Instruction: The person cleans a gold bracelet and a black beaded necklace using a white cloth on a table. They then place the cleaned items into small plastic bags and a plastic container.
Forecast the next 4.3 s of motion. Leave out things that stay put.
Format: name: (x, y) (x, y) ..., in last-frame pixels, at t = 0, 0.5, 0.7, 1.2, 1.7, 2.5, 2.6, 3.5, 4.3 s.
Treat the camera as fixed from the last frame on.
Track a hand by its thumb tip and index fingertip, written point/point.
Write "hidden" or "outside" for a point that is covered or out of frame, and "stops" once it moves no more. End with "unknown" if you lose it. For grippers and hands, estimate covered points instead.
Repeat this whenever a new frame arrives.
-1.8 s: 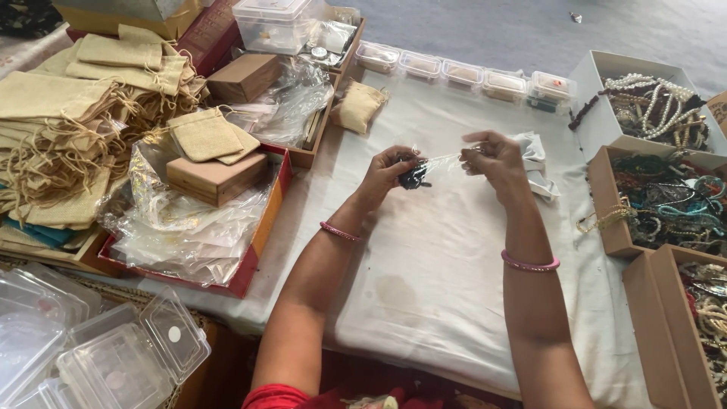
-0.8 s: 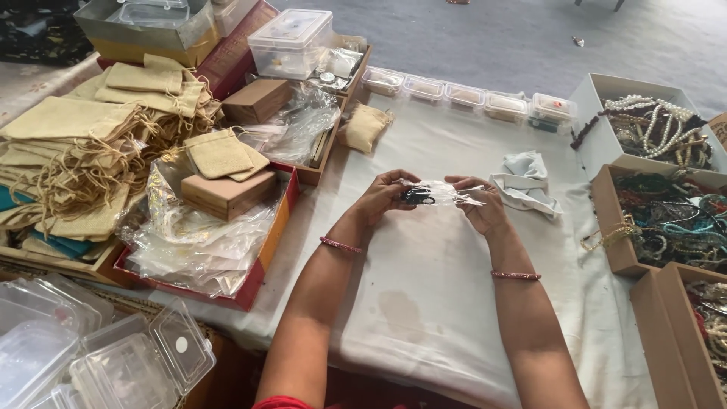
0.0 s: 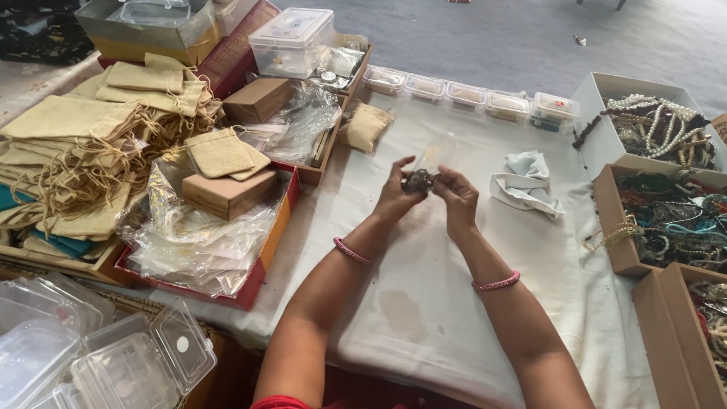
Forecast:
black beaded necklace in a small clear plastic bag: (418, 181) (416, 188) (415, 187) (417, 190) (427, 193) (425, 197) (420, 196) (426, 190) (430, 192)
left hand: (429, 191)/(414, 159) (429, 199)/(420, 170) (430, 202)/(423, 173) (429, 207)/(425, 173) (426, 192)/(429, 179) (413, 188)/(418, 187) (409, 188)/(413, 185) (422, 183)/(421, 180) (423, 194)/(427, 186)
right hand: (436, 182)/(438, 168) (423, 194)/(427, 189) (423, 191)/(426, 186) (432, 188)/(448, 167) (444, 182)/(441, 176) (444, 195)/(427, 186) (441, 204)/(425, 181) (431, 195)/(427, 183) (432, 199)/(432, 185)

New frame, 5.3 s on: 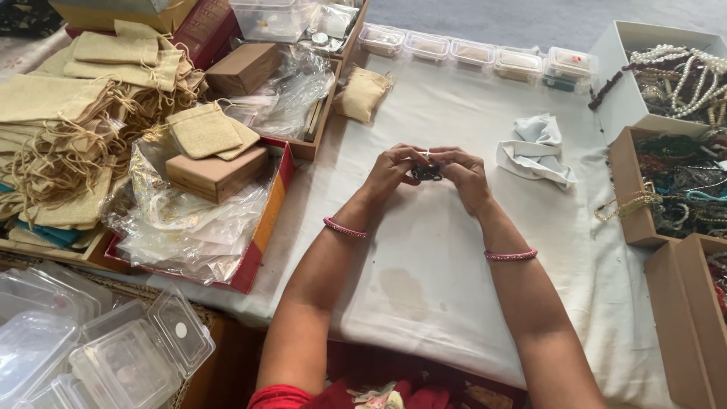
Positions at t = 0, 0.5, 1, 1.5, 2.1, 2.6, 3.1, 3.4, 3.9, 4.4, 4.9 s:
black beaded necklace in a small clear plastic bag: (426, 169) (426, 163) (425, 153) (428, 158) (421, 165) (419, 165) (420, 167) (425, 167) (431, 166) (449, 157) (427, 166)
left hand: (418, 160)/(427, 164) (423, 164)/(418, 145) (417, 165)/(424, 158) (418, 167)/(415, 148) (331, 93)/(325, 82) (82, 99)/(89, 115) (147, 21)/(144, 29) (75, 97)/(59, 98) outside/(179, 6) (422, 167)/(414, 165) (417, 159)/(416, 157)
right hand: (443, 164)/(433, 159) (436, 166)/(446, 155) (430, 153)/(419, 154) (430, 163)/(433, 151) (419, 171)/(418, 153) (419, 172)/(418, 154) (422, 175)/(419, 156) (429, 167)/(426, 157) (433, 167)/(434, 157) (447, 163)/(454, 150) (436, 178)/(430, 164)

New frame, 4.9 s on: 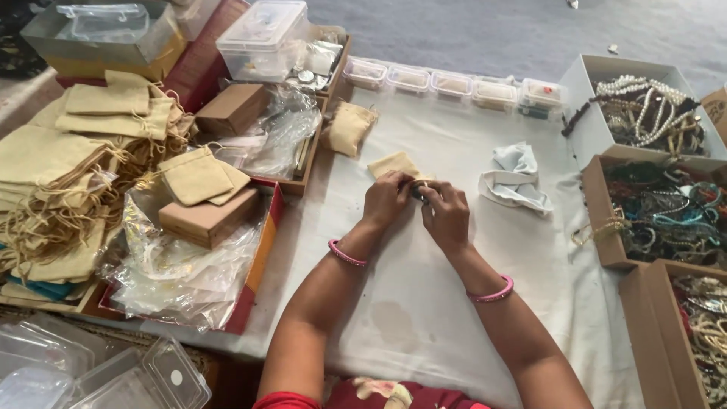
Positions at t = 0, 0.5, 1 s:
left hand: (409, 183)/(408, 180) (413, 187)/(420, 174) (417, 188)/(426, 174)

